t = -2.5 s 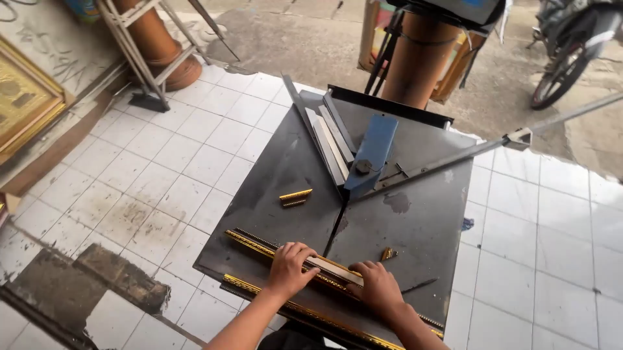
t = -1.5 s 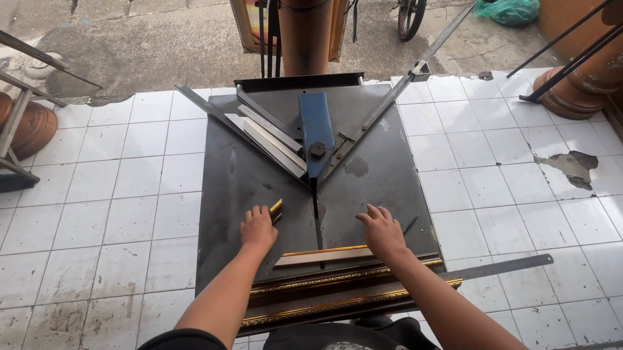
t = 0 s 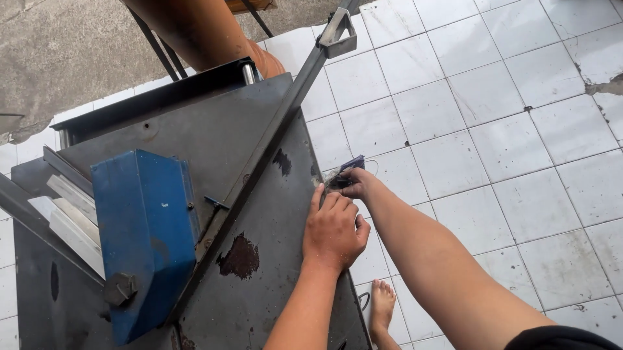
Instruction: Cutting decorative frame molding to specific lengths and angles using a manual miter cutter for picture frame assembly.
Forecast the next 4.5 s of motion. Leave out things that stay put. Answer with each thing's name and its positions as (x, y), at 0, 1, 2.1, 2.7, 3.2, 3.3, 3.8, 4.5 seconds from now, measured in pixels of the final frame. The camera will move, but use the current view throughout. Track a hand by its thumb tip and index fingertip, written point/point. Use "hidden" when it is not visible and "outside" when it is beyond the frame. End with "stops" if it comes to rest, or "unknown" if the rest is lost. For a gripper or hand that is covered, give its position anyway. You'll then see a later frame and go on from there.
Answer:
long black and gold molding: outside outside outside (118, 317) (64, 306) (60, 291) (63, 293) (77, 239)
left hand: (360, 219)/(354, 213) outside outside outside outside/(123, 330) outside/(117, 313) outside/(122, 318) (134, 302)/(130, 261)
right hand: (340, 172)/(341, 177) outside outside outside (241, 328)/(251, 302) (246, 326)/(259, 290) (239, 334)/(261, 294) (234, 276)/(254, 240)

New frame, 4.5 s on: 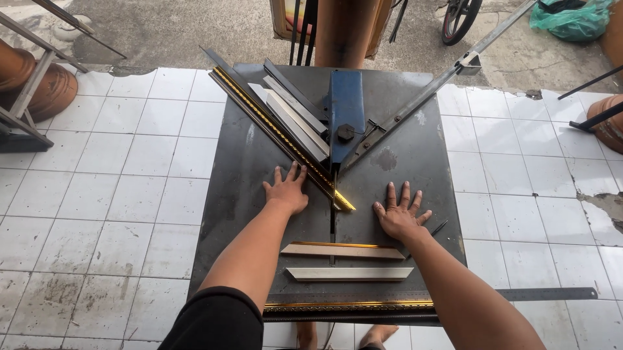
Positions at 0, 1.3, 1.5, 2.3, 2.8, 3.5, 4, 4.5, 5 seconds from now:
long black and gold molding: (281, 141) (269, 161) (269, 161) (269, 161) (269, 161) (244, 215) (354, 72) (351, 333) (392, 327)
cream liner strip with gold edge: (343, 251) (343, 251) (343, 251) (343, 251) (343, 251) (343, 251) (343, 251) (332, 285) (377, 209)
small gold molding tip: hidden (478, 218) (489, 207) (456, 176) hidden hidden hidden hidden hidden
left hand: (302, 196)/(304, 170) (446, 240)/(454, 230) (458, 203)/(464, 188) (457, 190)/(461, 171) (318, 232)/(318, 240) (315, 211)/(327, 203) outside/(360, 25) (232, 290)/(253, 279) (272, 258)/(296, 253)
right hand: (377, 202)/(392, 185) (484, 219)/(474, 219) (494, 208)/(487, 208) (461, 168)/(456, 173) (422, 231)/(407, 231) (394, 259)/(389, 251) (391, 177)/(381, 148) (364, 301)/(358, 279) (408, 228)/(394, 215)

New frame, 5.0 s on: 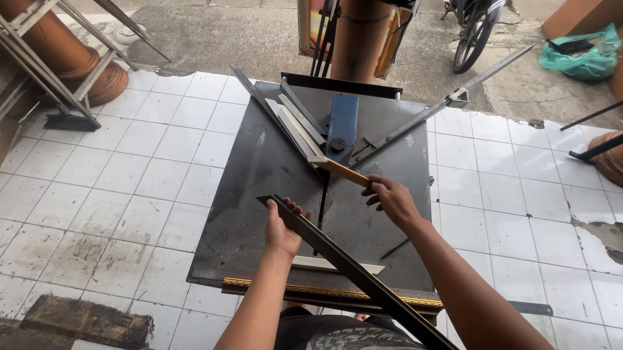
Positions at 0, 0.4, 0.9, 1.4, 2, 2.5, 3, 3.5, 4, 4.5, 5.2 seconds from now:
long black and gold molding: (358, 275) (392, 269) (387, 280) (382, 269) (381, 231) (380, 219) (382, 218) (382, 218) (383, 217) (382, 221) (389, 221)
cream liner strip with gold edge: (355, 177) (363, 205) (370, 238) (372, 238) (364, 201) (366, 192) (366, 190) (367, 189) (367, 189) (365, 191) (340, 179)
black pen: (395, 249) (395, 249) (395, 249) (417, 213) (388, 211) (392, 207) (392, 204) (393, 204) (395, 205) (394, 205) (428, 212)
left hand: (268, 201)/(287, 200) (335, 178)/(353, 185) (349, 181)/(346, 190) (343, 184)/(342, 188) (333, 167)/(336, 170) (338, 160)/(340, 160) (336, 157)/(338, 157) (333, 158)/(342, 155) (335, 157)/(342, 154) (328, 157)/(336, 158) (288, 135)/(289, 144)
right hand: (373, 186)/(366, 179) (364, 199)/(365, 185) (390, 213)/(385, 215) (407, 214)/(406, 213) (370, 206)/(370, 206) (371, 200)/(368, 199) (374, 200)/(369, 194) (374, 199)/(369, 198) (374, 199)/(371, 198) (374, 198)/(377, 208) (406, 195)/(400, 192)

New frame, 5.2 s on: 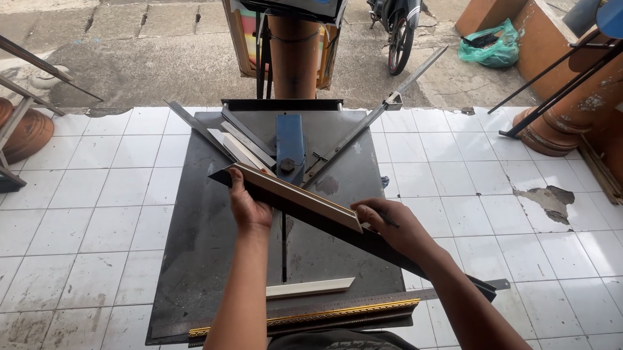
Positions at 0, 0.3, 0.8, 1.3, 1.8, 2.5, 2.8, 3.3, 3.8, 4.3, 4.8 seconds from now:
long black and gold molding: (350, 231) (347, 231) (339, 227) (339, 227) (338, 228) (335, 226) (334, 227) (332, 244) (291, 300) (295, 282) (328, 171)
cream liner strip with gold edge: (297, 197) (292, 196) (286, 194) (285, 194) (284, 195) (283, 194) (281, 195) (284, 213) (302, 282) (306, 276) (306, 276)
black pen: (384, 217) (393, 193) (383, 190) (377, 191) (374, 191) (371, 189) (368, 190) (320, 229) (341, 277) (347, 264) (340, 257)
left hand: (233, 165)/(237, 173) (227, 168)/(231, 174) (221, 166)/(224, 170) (218, 168)/(222, 173) (217, 168)/(222, 173) (214, 170)/(220, 173) (212, 171)/(218, 175) (222, 194)/(232, 200) (172, 307)/(195, 293) (173, 259)/(200, 253) (306, 166)/(294, 163)
right hand: (358, 206)/(353, 203) (378, 194)/(370, 185) (365, 202)/(364, 210) (359, 204)/(359, 213) (356, 204)/(357, 213) (354, 203)/(355, 212) (352, 202)/(353, 211) (327, 229)/(325, 221) (338, 282)/(334, 276) (354, 268)/(359, 270) (329, 189)/(323, 188)

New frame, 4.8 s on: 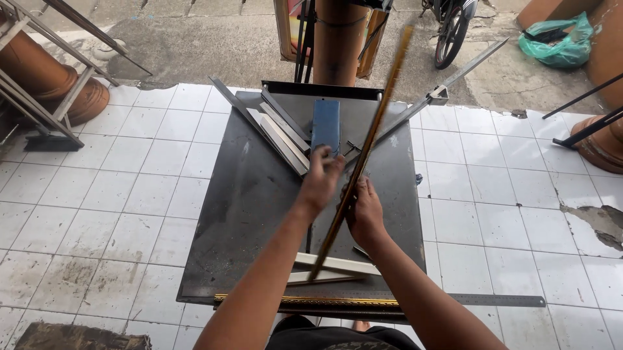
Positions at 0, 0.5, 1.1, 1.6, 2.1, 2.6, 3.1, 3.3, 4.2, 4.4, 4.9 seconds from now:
long black and gold molding: (361, 160) (324, 209) (319, 199) (325, 195) (326, 194) (327, 196) (327, 193) (329, 178) (352, 175) stops
left hand: (341, 153)/(329, 149) (283, 241)/(279, 236) (286, 230)/(279, 221) (295, 225)/(290, 215) (294, 224)/(289, 216) (295, 226)/(293, 213) (290, 223)/(292, 211) (292, 206)/(294, 194) (270, 238)/(270, 222) (260, 237)/(261, 229) (279, 226)/(283, 219)
right hand: (361, 178)/(354, 178) (326, 210)/(334, 211) (322, 207)/(327, 189) (335, 199)/(342, 181) (334, 198)/(342, 181) (333, 199)/(338, 181) (341, 202)/(339, 180) (342, 183)/(339, 165) (338, 199)/(337, 183) (338, 199)/(338, 184) (341, 205)/(337, 187)

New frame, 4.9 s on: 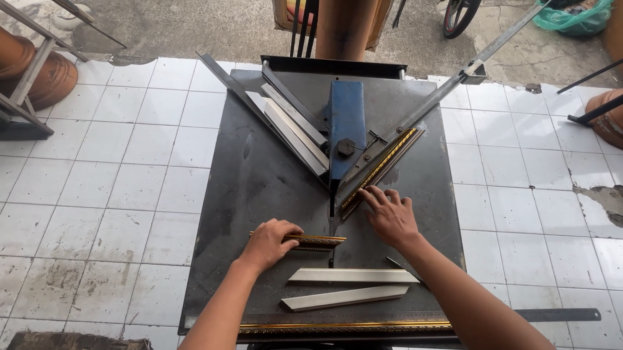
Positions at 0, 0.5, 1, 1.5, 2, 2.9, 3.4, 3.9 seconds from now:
long black and gold molding: (382, 172) (407, 162) stops
black and gold molding offcut: (297, 240) (328, 209) (319, 188) (318, 187) (300, 220) (449, 176) (417, 171) hidden
black and gold molding offcut: hidden hidden hidden hidden (352, 201) (449, 176) (417, 171) hidden
left hand: (298, 243)/(301, 233) (312, 217)/(310, 204) (311, 194)/(307, 186) (310, 193)/(307, 185) (295, 227)/(291, 215) (455, 181)/(453, 176) (467, 178)/(454, 177) (464, 177)/(457, 169)
right hand: (369, 212)/(362, 190) (355, 220)/(355, 202) (358, 195)/(359, 185) (358, 195)/(358, 185) (357, 212)/(361, 201) (453, 171)/(452, 174) (422, 170)/(418, 171) (419, 171)/(420, 173)

